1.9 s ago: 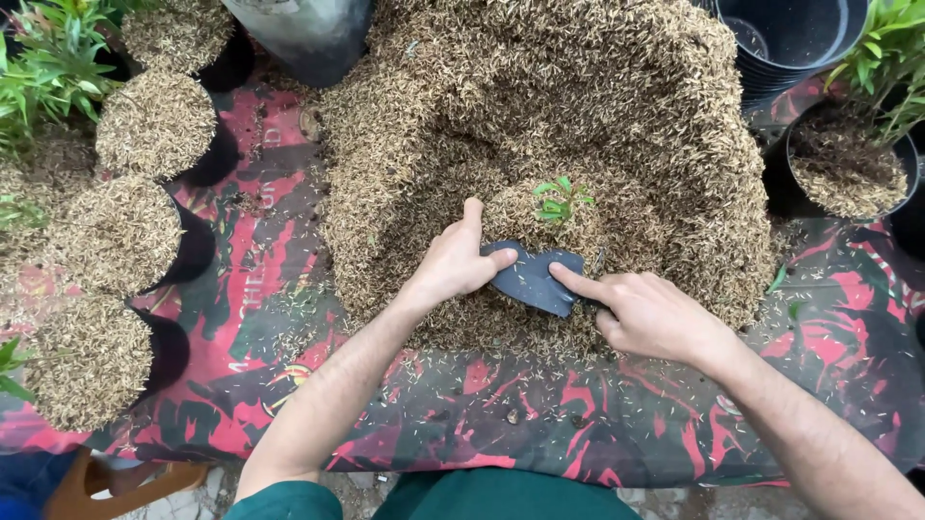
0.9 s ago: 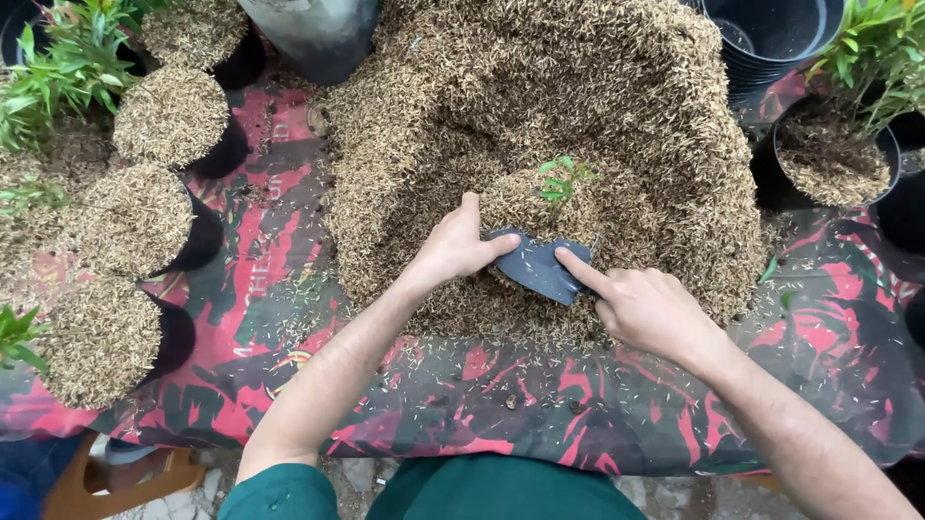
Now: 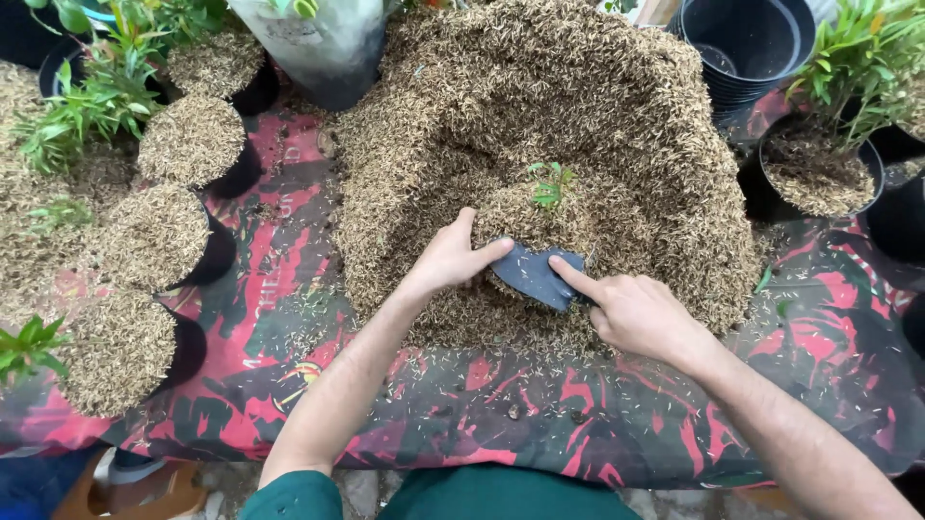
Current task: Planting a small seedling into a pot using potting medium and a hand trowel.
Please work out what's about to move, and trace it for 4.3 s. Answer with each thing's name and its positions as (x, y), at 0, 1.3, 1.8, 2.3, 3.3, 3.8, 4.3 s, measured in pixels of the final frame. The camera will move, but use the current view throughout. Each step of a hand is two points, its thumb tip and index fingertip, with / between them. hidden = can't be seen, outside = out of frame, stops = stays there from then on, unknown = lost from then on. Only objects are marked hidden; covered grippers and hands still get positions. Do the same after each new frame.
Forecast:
dark hand trowel: (556, 282) (551, 277) (550, 273) (579, 327) (551, 283) (552, 281) (571, 333)
left hand: (518, 250)/(482, 224) (512, 251)/(476, 233) (510, 247)/(476, 227) (477, 238)/(479, 240) (508, 250)/(474, 234) (500, 247)/(472, 230) (475, 245)/(477, 251)
right hand: (602, 306)/(555, 258) (593, 302)/(556, 261) (595, 297)/(551, 257) (619, 366)/(591, 312) (599, 308)/(555, 266) (601, 307)/(555, 266) (613, 372)/(581, 321)

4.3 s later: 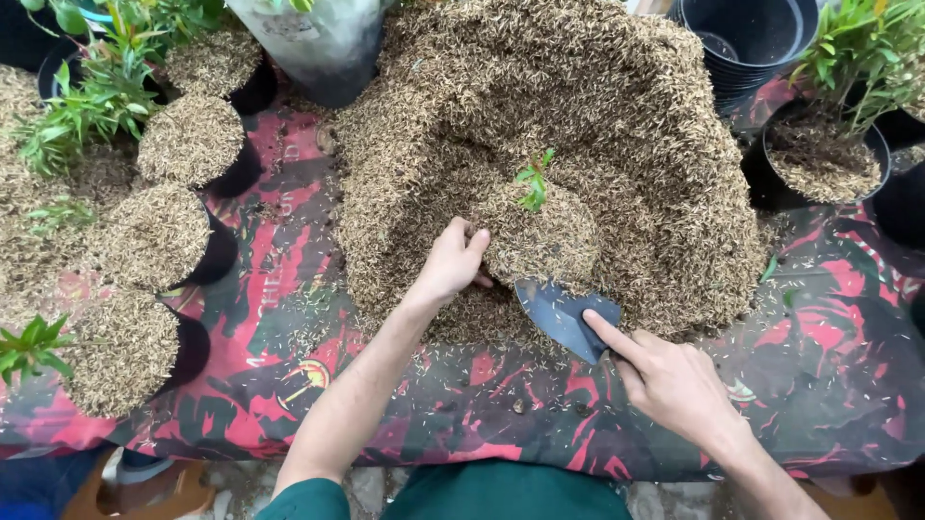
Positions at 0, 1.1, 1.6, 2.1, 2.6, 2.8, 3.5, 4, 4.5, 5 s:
dark hand trowel: (581, 324) (557, 267) (556, 265) (590, 316) (553, 282) (555, 278) (554, 274) (588, 323) (558, 301) (554, 285)
left hand: (485, 235)/(485, 241) (503, 231)/(480, 221) (499, 230)/(477, 221) (482, 239)/(482, 241) (471, 241)/(483, 252) (502, 241)/(475, 237) (499, 241)/(484, 234) (486, 227)/(489, 234) (498, 264)/(487, 264) (505, 240)/(479, 228)
right hand: (624, 363)/(591, 311) (601, 297)/(559, 251) (600, 294)/(559, 255) (631, 358)/(602, 303) (599, 309)/(559, 266) (599, 308)/(561, 266) (601, 301)/(558, 262) (625, 366)/(597, 311) (595, 335)/(560, 290) (592, 319)/(560, 270)

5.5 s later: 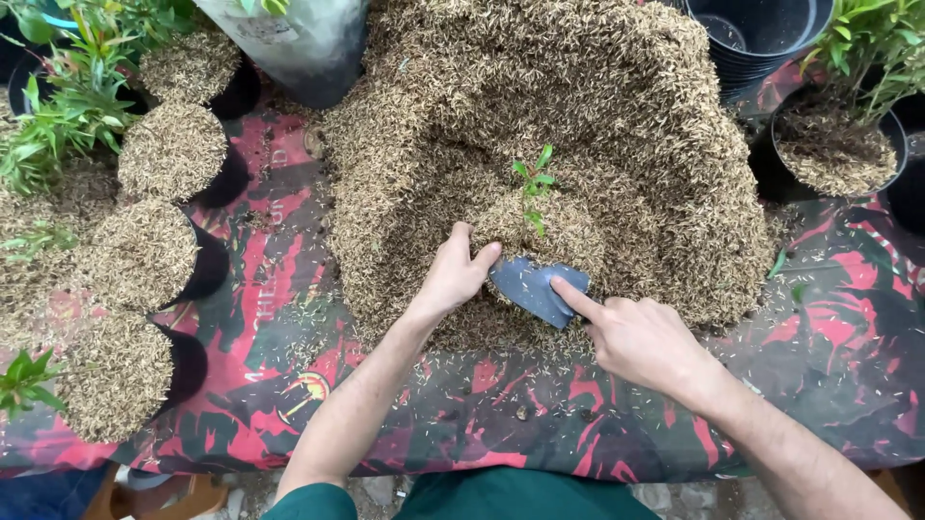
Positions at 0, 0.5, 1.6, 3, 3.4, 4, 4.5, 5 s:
dark hand trowel: (551, 295) (568, 333) (550, 293) (567, 316) (550, 288) (549, 282) (574, 326) (559, 304)
left hand: (500, 248)/(474, 234) (487, 223)/(483, 235) (492, 256)/(469, 245) (466, 265)/(471, 270) (490, 245)/(464, 241) (491, 246)/(470, 235) (475, 230)/(475, 237) (471, 273)/(479, 277)
right hand: (592, 325)/(559, 282) (611, 370)/(577, 316) (592, 323)/(555, 277) (603, 356)/(570, 304) (585, 325)/(552, 274) (589, 317)/(554, 270) (614, 364)/(583, 311) (596, 339)/(563, 290)

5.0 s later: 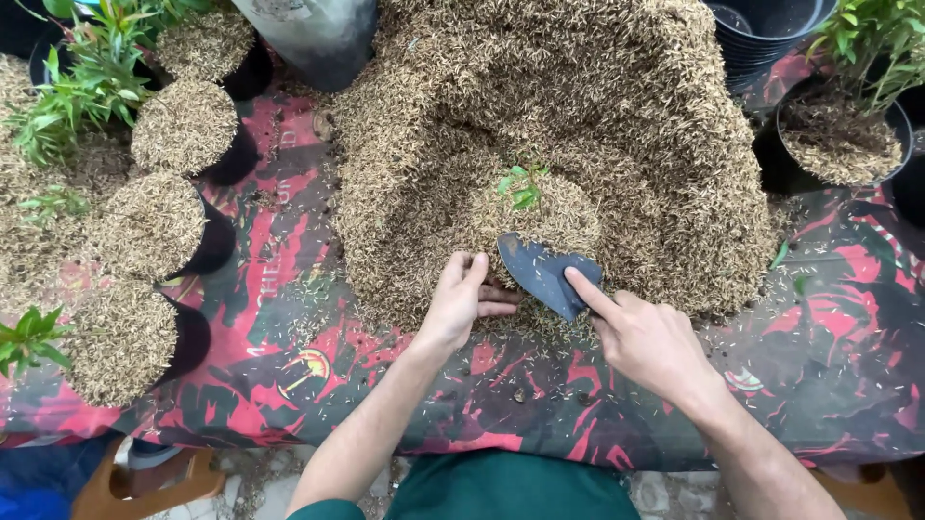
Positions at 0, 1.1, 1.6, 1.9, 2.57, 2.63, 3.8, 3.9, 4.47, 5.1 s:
dark hand trowel: (564, 285) (554, 266) (580, 302) (558, 283) (552, 263) (551, 263) (548, 274) (546, 268) (543, 264) (555, 314)
left hand: (477, 253)/(485, 259) (501, 226)/(475, 218) (470, 231)/(469, 233) (486, 253)/(480, 253) (495, 227)/(478, 213) (494, 227)/(478, 213) (473, 235)/(476, 245) (479, 225)/(471, 233) (494, 231)/(478, 226) (486, 212)/(481, 227)
right hand: (600, 320)/(568, 271) (591, 303)/(561, 258) (614, 344)/(586, 291) (595, 319)/(562, 269) (587, 300)/(558, 253) (587, 299)/(558, 252) (585, 312)/(555, 262) (582, 305)/(551, 256) (581, 298)/(551, 252) (593, 354)/(562, 300)

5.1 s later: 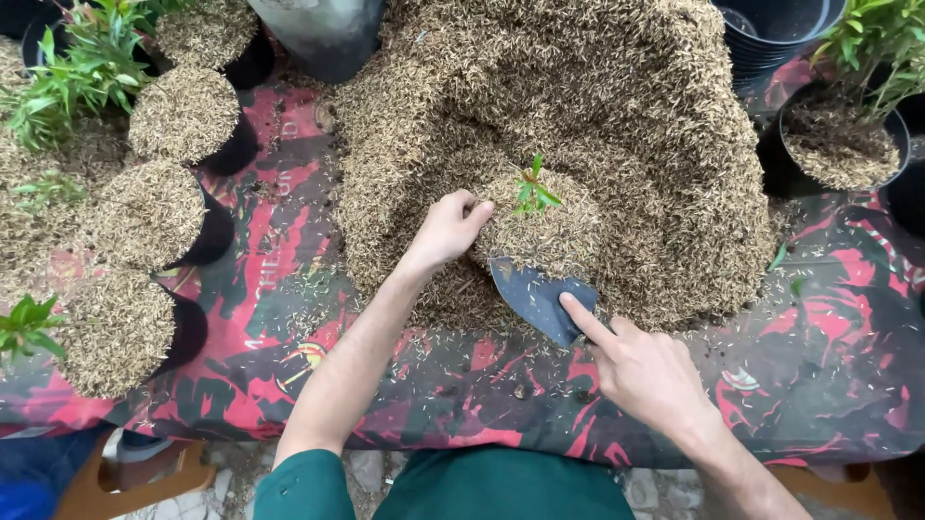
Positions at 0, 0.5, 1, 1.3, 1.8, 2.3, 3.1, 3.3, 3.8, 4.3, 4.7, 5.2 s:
dark hand trowel: (558, 308) (549, 270) (549, 268) (549, 269) (542, 308) (434, 248) (440, 222) (443, 217) (439, 228) stops
black pot with husk medium and small seedling: (536, 227) (536, 222) (535, 221) (535, 222) (537, 230) (537, 230) (537, 230) (537, 230) (539, 228) (540, 230) (487, 211) (296, 169)
left hand: (489, 206)/(484, 220) (470, 224)/(478, 240) (495, 230)/(481, 229) (494, 229)/(481, 228) (494, 327)/(503, 337) (448, 292)/(457, 285) (424, 236)/(436, 260) (442, 233)/(441, 252) (483, 240)/(474, 230) (485, 256)/(484, 245) (413, 239)/(415, 226) (246, 225)/(252, 219)
right hand: (595, 348)/(565, 294) (589, 308)/(556, 259) (588, 303)/(557, 253) (586, 300)/(555, 254) (579, 362)/(556, 305) (444, 358)/(442, 287) (618, 276)/(613, 248) (621, 255)/(617, 227) (608, 244)/(606, 219) (605, 246)/(609, 219) (566, 217)/(561, 184) (398, 185)/(385, 160)

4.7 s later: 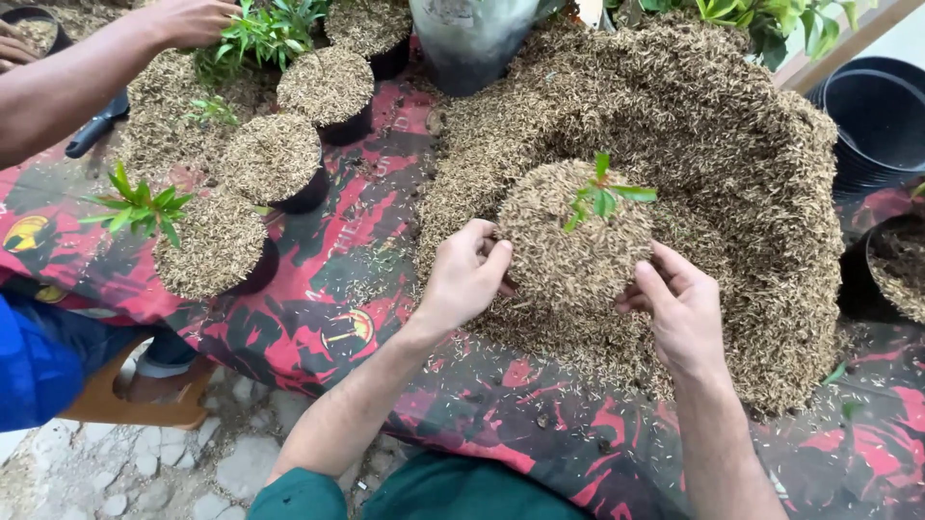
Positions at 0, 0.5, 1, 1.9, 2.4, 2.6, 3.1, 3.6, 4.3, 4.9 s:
black pot with husk medium and small seedling: (574, 241) (414, 157) (393, 125) (416, 94) (394, 125) (406, 115) (415, 99) (419, 95) (417, 95) (429, 91)
left hand: (502, 245)/(504, 235) (358, 191)/(362, 188) (357, 155)/(361, 161) (379, 123)/(375, 131) (356, 153)/(356, 167) (372, 144)/(375, 151) (375, 121)/(379, 135) (379, 116)/(380, 131) (370, 117)/(387, 122) (580, 240)/(586, 237)
right hand: (646, 267)/(647, 238) (506, 194)/(499, 171) (569, 262)/(558, 245) (601, 289)/(592, 270) (601, 294)/(591, 275) (605, 296)/(596, 276) (601, 296)/(593, 276) (602, 297)/(594, 277) (611, 294)/(603, 273) (615, 272)/(608, 256)

